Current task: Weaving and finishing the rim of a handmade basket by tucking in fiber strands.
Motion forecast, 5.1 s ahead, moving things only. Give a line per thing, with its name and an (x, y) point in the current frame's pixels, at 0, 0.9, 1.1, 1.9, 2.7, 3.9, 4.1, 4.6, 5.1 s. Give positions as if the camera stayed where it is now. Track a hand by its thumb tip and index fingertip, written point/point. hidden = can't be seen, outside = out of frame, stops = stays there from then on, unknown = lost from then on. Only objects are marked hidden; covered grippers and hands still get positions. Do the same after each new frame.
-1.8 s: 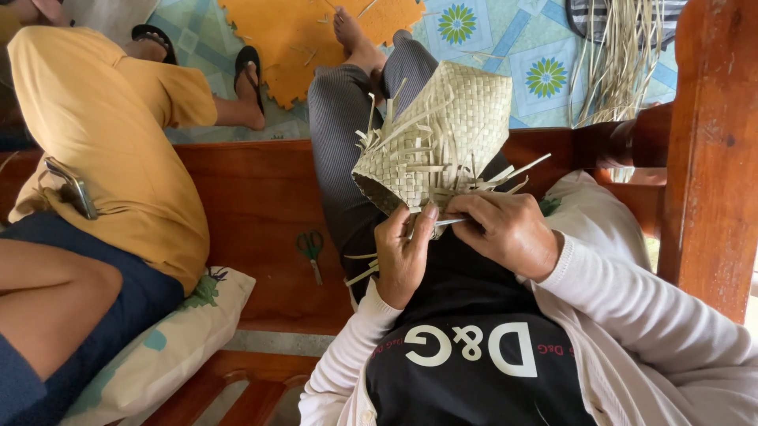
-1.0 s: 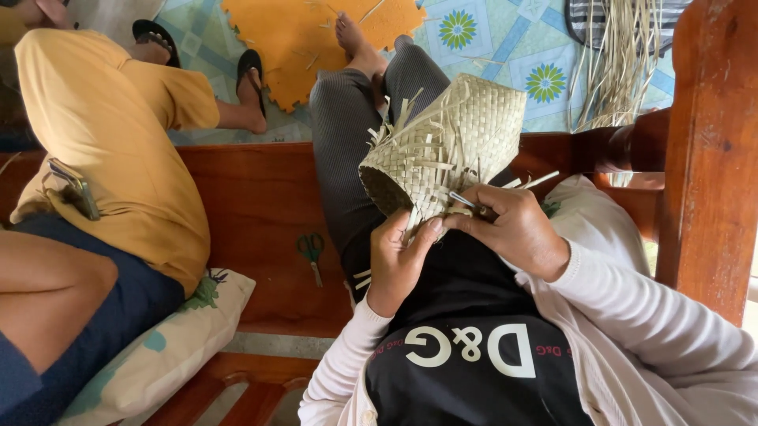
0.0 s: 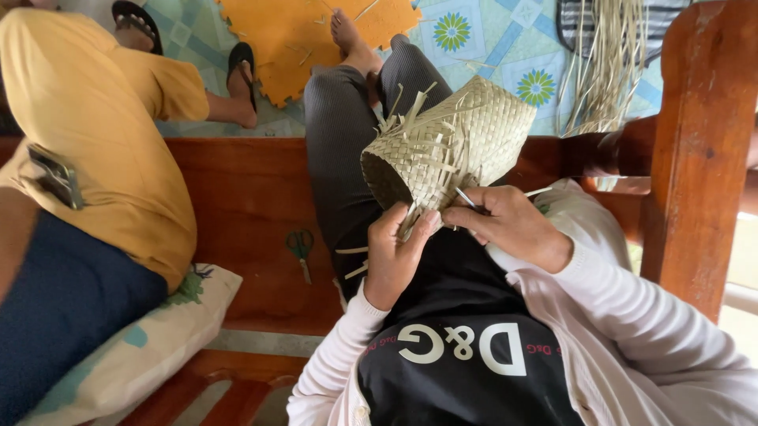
woven straw basket: (447, 148) (434, 160) (437, 156) (435, 151) (435, 155) (433, 161) stops
small metal weaving tool: (470, 202) (471, 218) (486, 213) hidden hidden hidden hidden hidden hidden
left hand: (431, 215)/(417, 235) (426, 202)/(407, 227) (426, 200)/(409, 224) (426, 214)/(420, 203) (422, 204)/(424, 213) (420, 209)/(427, 216) (414, 209)/(424, 216) (411, 213)/(418, 221) (417, 216)/(422, 220)
right hand: (444, 212)/(457, 231) (440, 225)/(451, 242) (460, 218)/(468, 236) (463, 217)/(443, 208) (471, 220)/(445, 209) (467, 217)/(445, 212) stops

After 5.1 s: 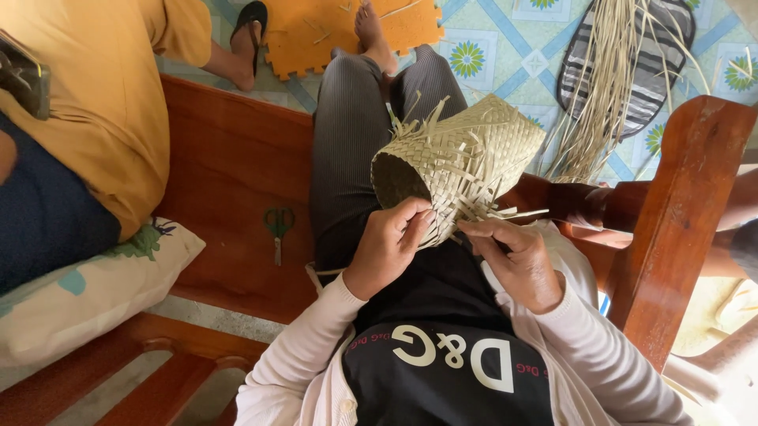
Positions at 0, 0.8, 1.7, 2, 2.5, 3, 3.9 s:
woven straw basket: (454, 162) (460, 164) (468, 158) (470, 161) (468, 161) (464, 162) (473, 158)
left hand: (429, 215)/(432, 220) (431, 212)/(433, 218) (423, 246)/(415, 256) (416, 204)/(426, 207) (440, 229)/(441, 224) (437, 221)/(436, 216) (450, 229)/(446, 221)

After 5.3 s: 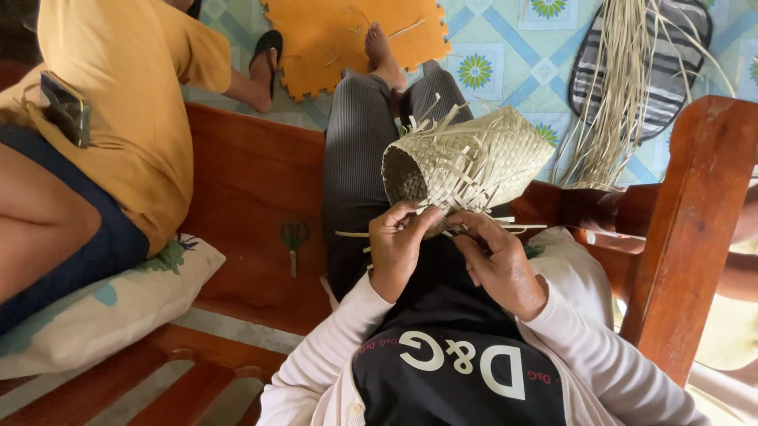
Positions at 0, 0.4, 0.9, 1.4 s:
small metal weaving tool: (462, 230) (457, 240) (459, 237) (466, 251)
left hand: (447, 210)/(437, 206) (429, 200)/(419, 193) (426, 203)/(422, 201) (438, 216)/(436, 210)
right hand: (459, 236)/(451, 217) (462, 243)/(444, 216) (469, 243)/(458, 232) (479, 255)/(468, 248)

